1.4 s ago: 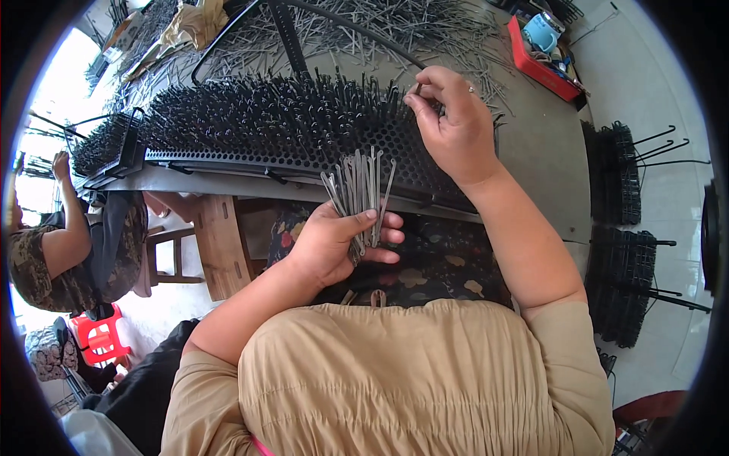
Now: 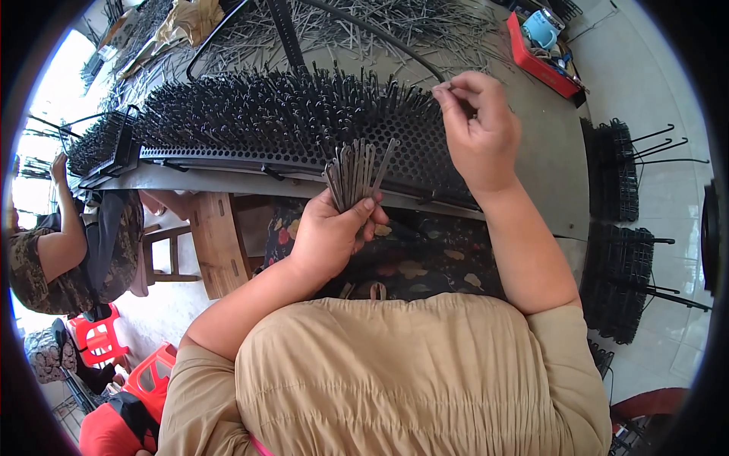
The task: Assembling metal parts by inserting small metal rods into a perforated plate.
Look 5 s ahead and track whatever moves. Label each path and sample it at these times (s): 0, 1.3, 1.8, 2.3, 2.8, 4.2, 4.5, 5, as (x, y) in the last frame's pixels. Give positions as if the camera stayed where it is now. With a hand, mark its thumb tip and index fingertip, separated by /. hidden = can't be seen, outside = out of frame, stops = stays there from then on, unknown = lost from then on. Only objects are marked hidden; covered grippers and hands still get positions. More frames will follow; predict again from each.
bundle of thin metal rods: (355, 180) (355, 182) (359, 180) (363, 180) (369, 193) (365, 181) stops
left hand: (370, 199)/(376, 197) (370, 199)/(378, 197) (373, 199)/(380, 197) (379, 200)/(384, 199) (381, 213)/(392, 208) (383, 203)/(388, 202) stops
right hand: (442, 89)/(457, 80) (461, 93)/(480, 81) (446, 91)/(460, 81) (441, 100)/(441, 93) (475, 113)/(491, 110) (455, 103)/(454, 97) (435, 150)/(441, 133) (456, 106)/(459, 106)

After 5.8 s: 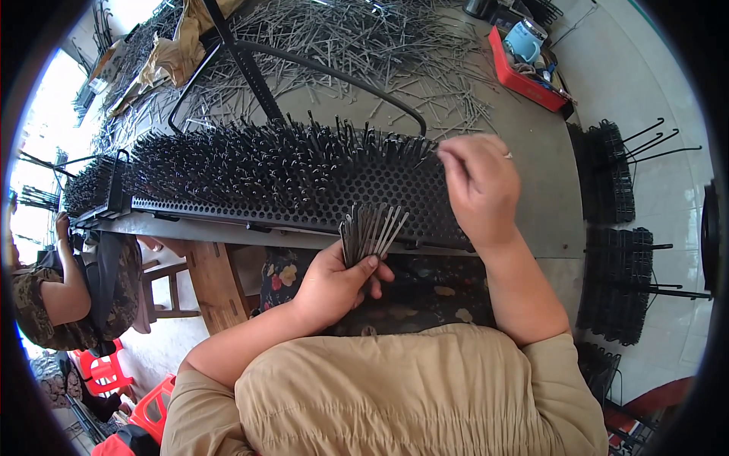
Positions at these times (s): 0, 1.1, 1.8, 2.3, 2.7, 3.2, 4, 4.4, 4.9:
right hand: (452, 148)/(454, 140) (434, 174)/(436, 157) (500, 156)/(505, 142) (456, 151)/(454, 134) (444, 151)/(437, 135) (461, 167)/(463, 160) (457, 154)/(461, 152) (457, 153)/(456, 144) (466, 147)/(467, 141)

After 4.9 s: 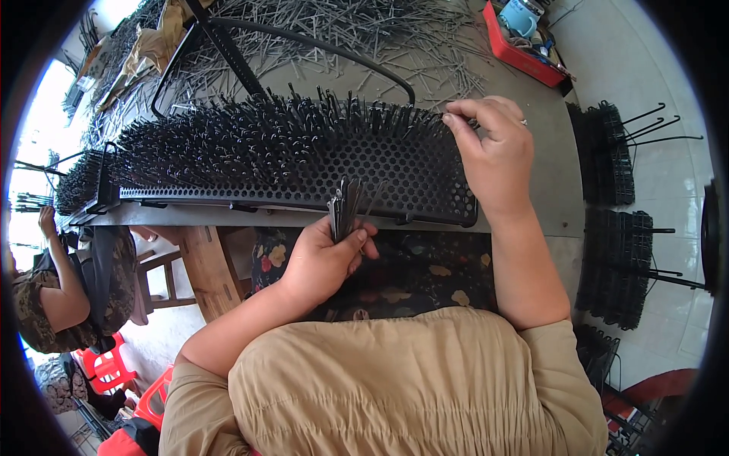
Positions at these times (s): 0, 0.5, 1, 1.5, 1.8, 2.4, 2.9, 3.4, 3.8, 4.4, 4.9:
bundle of thin metal rods: (345, 211) (346, 214) (347, 212) (366, 230) (367, 227) (348, 210) (364, 221) (366, 212) stops
few thin metal rods: hidden hidden hidden hidden hidden hidden hidden (415, 211) (499, 139) (498, 144) (495, 136)
left hand: (364, 231)/(370, 232) (364, 236)/(370, 237) (365, 231)/(380, 235) (382, 248)/(404, 258) (380, 251)/(400, 267) (361, 228)/(375, 227) (380, 241)/(392, 236) (384, 234)/(390, 234) (376, 235)/(383, 238) stops
right hand: (458, 116)/(459, 110) (469, 117)/(470, 110) (428, 172)/(425, 147) (426, 211)/(415, 187) (428, 223)/(419, 198) (473, 128)/(475, 121) (400, 220)/(393, 205) (438, 185)/(438, 172) (537, 133)/(537, 123) (541, 132)/(542, 122) (534, 129)/(536, 120)

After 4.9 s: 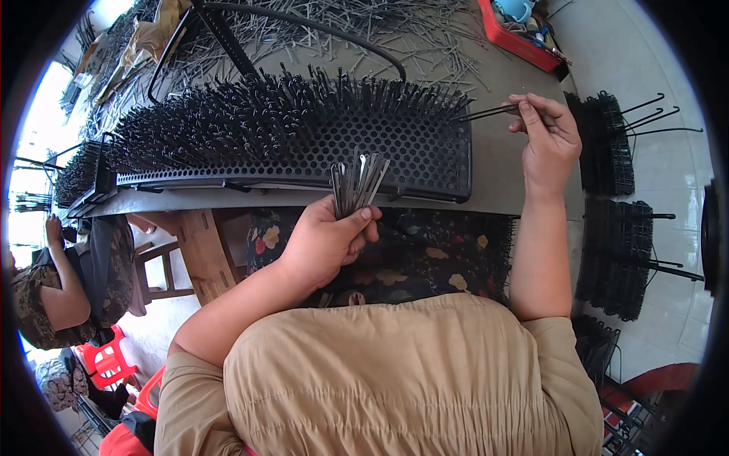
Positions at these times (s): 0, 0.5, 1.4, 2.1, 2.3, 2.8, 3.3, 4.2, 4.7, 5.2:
bundle of thin metal rods: (357, 188) (355, 185) (343, 188) (321, 185) (321, 184) (318, 197) (329, 186) (330, 191) stops
few thin metal rods: (487, 112) (469, 113) hidden hidden hidden hidden hidden hidden hidden hidden
left hand: (368, 210)/(374, 214) (367, 208)/(373, 212) (355, 207)/(366, 210) (334, 207)/(345, 207) (331, 204)/(348, 206) (329, 219)/(354, 231) (341, 205)/(347, 207) (341, 203)/(352, 204) stops
right hand: (527, 104)/(528, 96) (494, 107)/(492, 100) (389, 159)/(386, 142) (360, 88)/(363, 78) (358, 85)/(354, 77) (354, 160)/(348, 141) (388, 73)/(390, 67) (358, 141)/(358, 133) (397, 79)/(400, 73) (356, 166)/(357, 157)

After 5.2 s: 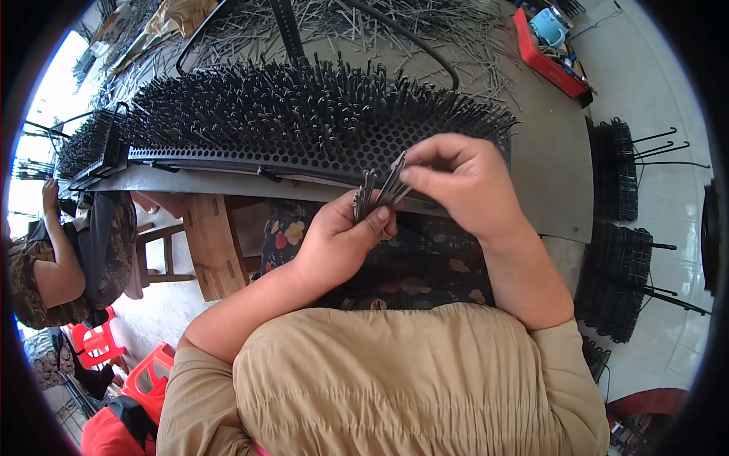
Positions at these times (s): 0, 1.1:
few thin metal rods: (399, 182) (463, 118)
right hand: (409, 171)/(409, 161) (495, 114)/(503, 112)

